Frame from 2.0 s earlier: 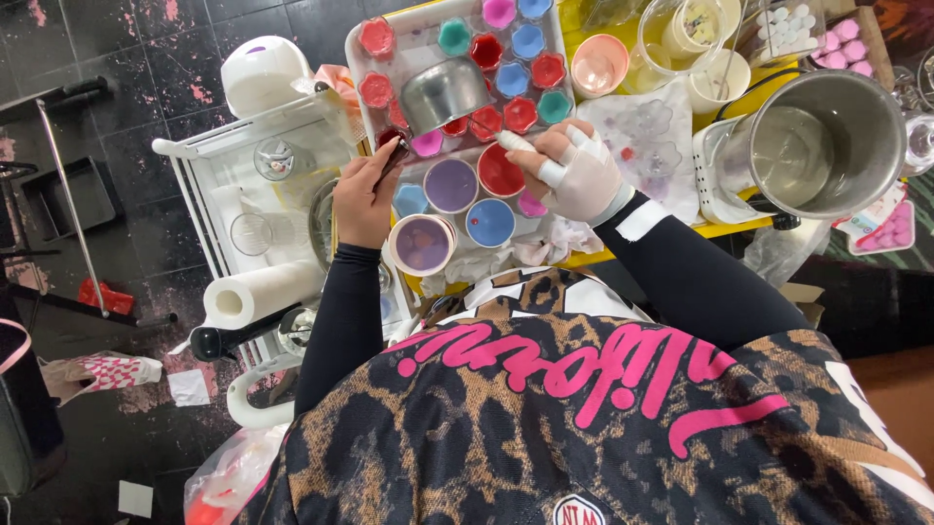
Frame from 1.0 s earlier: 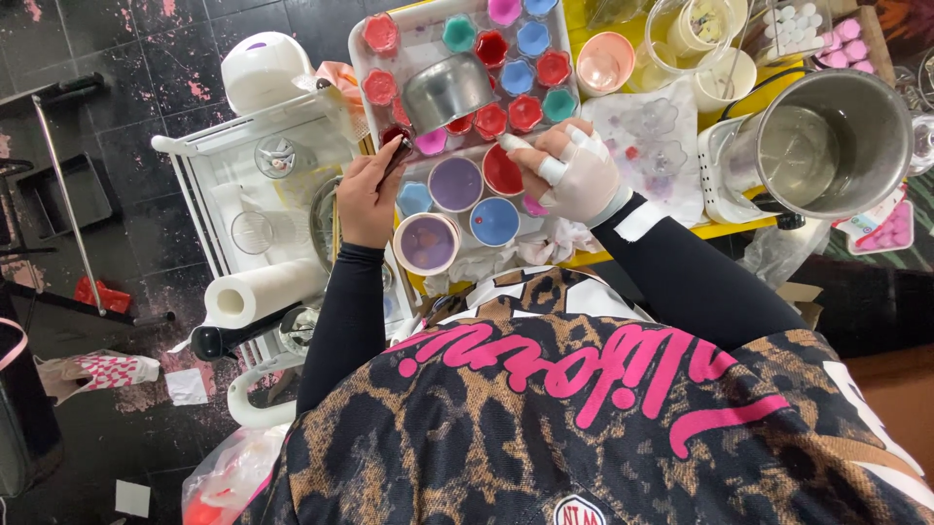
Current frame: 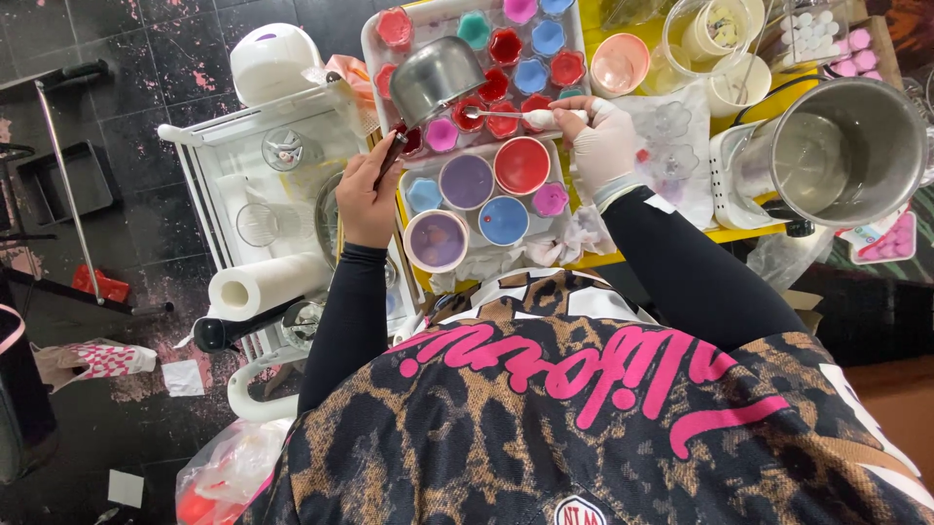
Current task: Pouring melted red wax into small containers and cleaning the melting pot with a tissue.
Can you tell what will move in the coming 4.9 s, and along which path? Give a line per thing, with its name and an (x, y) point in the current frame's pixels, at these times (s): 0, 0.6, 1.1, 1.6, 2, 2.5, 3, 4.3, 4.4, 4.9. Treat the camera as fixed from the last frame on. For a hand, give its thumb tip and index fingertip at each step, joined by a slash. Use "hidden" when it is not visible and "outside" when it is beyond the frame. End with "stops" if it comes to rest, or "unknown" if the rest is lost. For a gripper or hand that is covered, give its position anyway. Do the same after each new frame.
thin metal spatula with white-wrapped handle: (525, 117) (523, 114) (514, 113) (516, 113) (515, 117) (526, 112) (522, 111) (523, 84) stops
right hand: (558, 112)/(553, 108) (556, 110)/(550, 106) (533, 122)/(528, 111) (534, 113)/(531, 107) (540, 114)/(534, 106) (549, 108)/(546, 101) (542, 111)/(543, 103) (547, 58)/(549, 53) (545, 52)/(545, 48) (544, 42)/(547, 39)

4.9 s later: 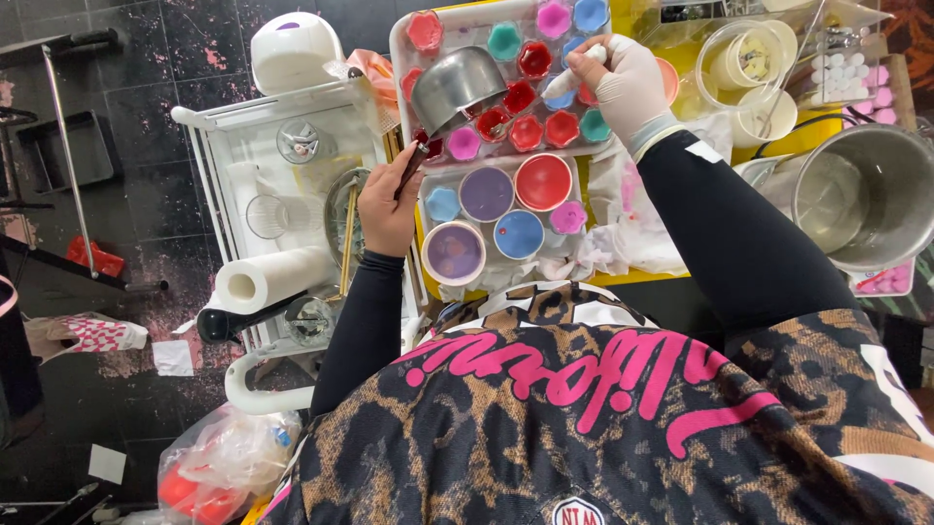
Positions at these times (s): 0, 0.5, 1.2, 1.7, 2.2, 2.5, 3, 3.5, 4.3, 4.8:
thin metal spatula with white-wrapped handle: (547, 95) (539, 87) (540, 89) (531, 98) (533, 99) (532, 91) (542, 97) (542, 91) (535, 113) (527, 133)
right hand: (571, 60)/(573, 57) (553, 63)/(554, 58) (549, 64)/(552, 58) (533, 86)/(540, 74) (543, 80)/(546, 71) (541, 73)/(544, 65) (559, 64)/(564, 63) (557, 62)/(561, 60) (557, 108)/(561, 96) (545, 164)/(536, 152)

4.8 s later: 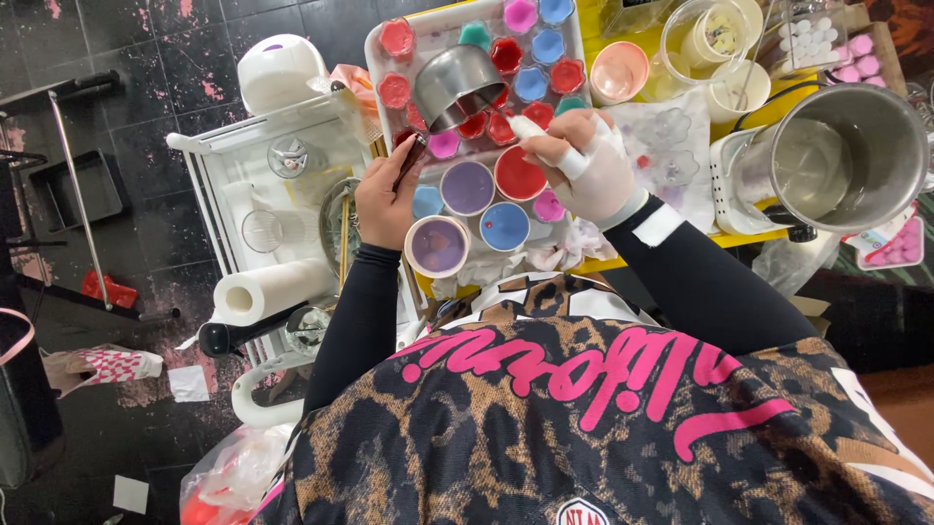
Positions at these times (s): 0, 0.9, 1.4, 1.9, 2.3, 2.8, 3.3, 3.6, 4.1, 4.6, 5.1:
thin metal spatula with white-wrapped handle: (515, 124) (501, 123) (506, 105) (503, 116) (512, 101) (511, 98) (504, 116) (507, 114) (513, 96) (509, 106) (502, 117)
right hand: (536, 154)/(525, 142) (524, 156)/(505, 139) (528, 136)/(512, 121) (523, 141)/(513, 130) (531, 132)/(526, 121) (535, 132)/(521, 121) (529, 145)/(518, 133) (528, 140)/(514, 123) (538, 126)/(523, 112) (539, 140)/(513, 117) (533, 155)/(506, 131)

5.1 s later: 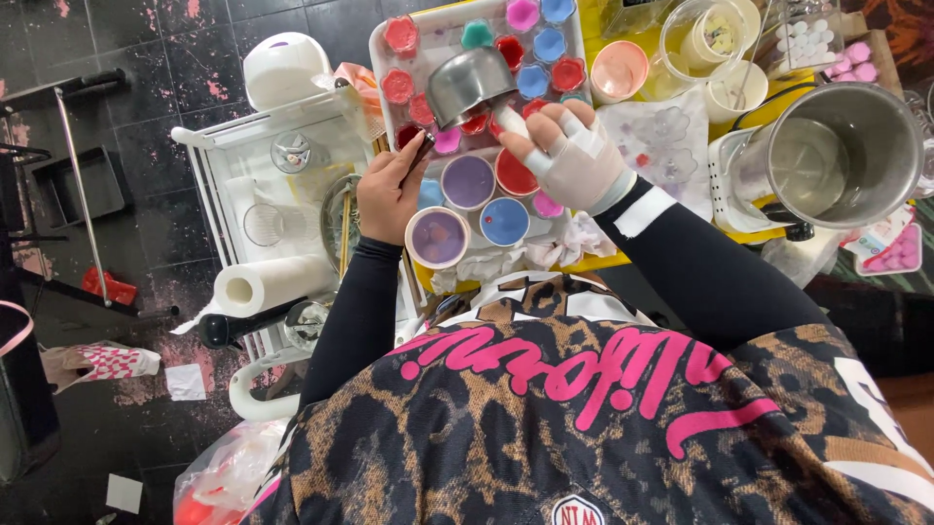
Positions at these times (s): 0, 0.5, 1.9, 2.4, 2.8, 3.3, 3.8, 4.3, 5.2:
small steel melting pot with handle: (470, 88) (470, 91) (462, 87) (464, 86) (436, 67) (416, 60) (609, 131) (660, 175) (631, 184)
thin metal spatula with white-wrapped handle: (502, 114) (508, 126) (518, 143) (519, 140) (534, 126) (658, 117) (787, 167) (777, 185) (727, 182)
left hand: (426, 162)/(418, 133) (426, 165)/(419, 136) (420, 163)/(413, 134) (421, 163)/(413, 134) (404, 150)/(393, 123) (358, 157)/(372, 139) (506, 212)/(515, 190) (568, 210)/(567, 208) (558, 209)/(551, 206)
right hand: (532, 152)/(505, 127) (537, 165)/(515, 146) (534, 170)/(525, 157) (528, 164)/(519, 147) (553, 134)/(556, 127) (743, 125)/(733, 119) (904, 191)/(896, 195) (878, 204)/(879, 202) (797, 189)/(799, 179)

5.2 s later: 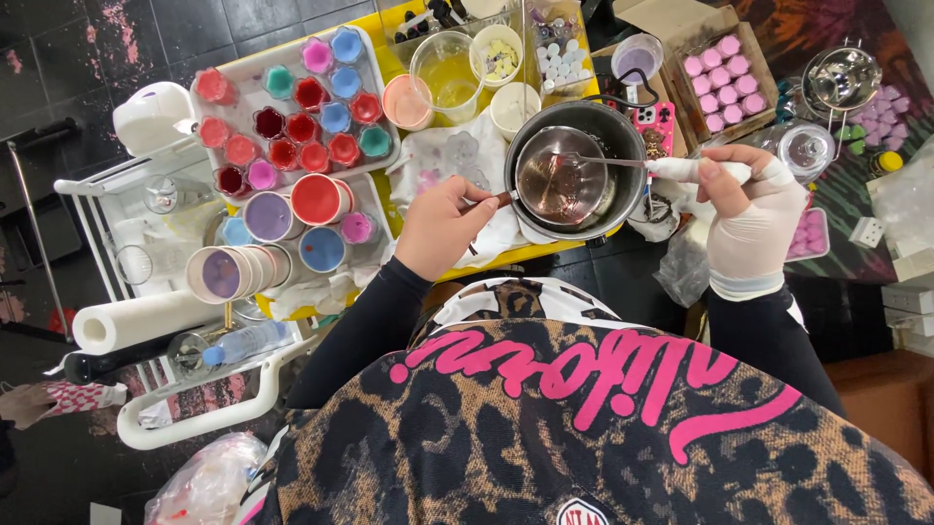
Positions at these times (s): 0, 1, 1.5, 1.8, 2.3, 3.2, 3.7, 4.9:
thin metal spatula with white-wrapped handle: (648, 165) (623, 164) (607, 183) (616, 161) (613, 175) (610, 184) (620, 151) (622, 171)
right hand: (709, 165)/(712, 155) (653, 169)/(662, 160) (638, 186)/(644, 176) (649, 168)/(655, 159) (647, 171)/(652, 165) (638, 185)/(643, 173) (652, 163)/(658, 152) (654, 176)/(662, 164)

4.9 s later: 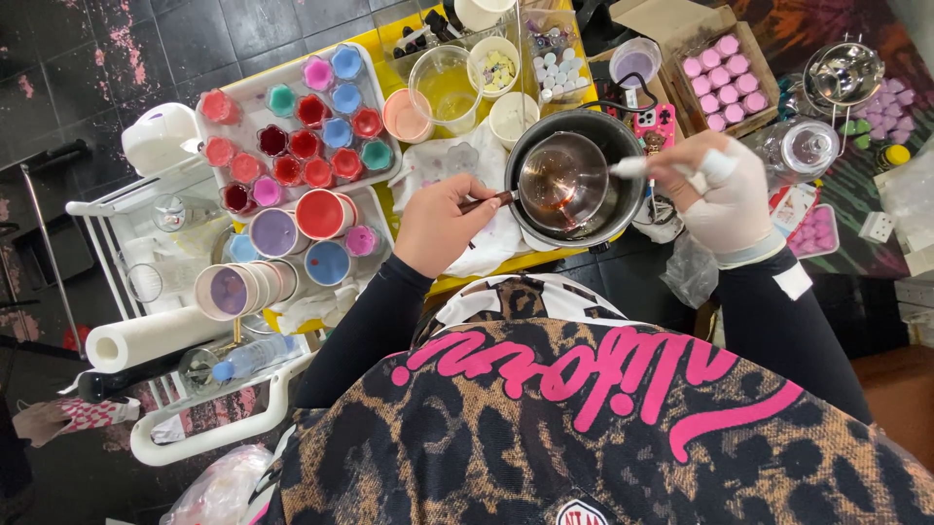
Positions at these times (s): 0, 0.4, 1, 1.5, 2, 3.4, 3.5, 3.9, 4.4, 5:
thin metal spatula with white-wrapped handle: (617, 169) (628, 148) (623, 159) (621, 185) (631, 154) (618, 185) (613, 201) (613, 194) (613, 177) (615, 169)
right hand: (650, 173)/(657, 161) (661, 155)/(668, 148) (656, 167)/(664, 157) (653, 188)/(656, 179) (662, 166)/(670, 158) (628, 207)/(629, 193) (628, 220)/(630, 209) (626, 214)/(627, 203) (626, 202)/(623, 187) (631, 196)/(629, 181)

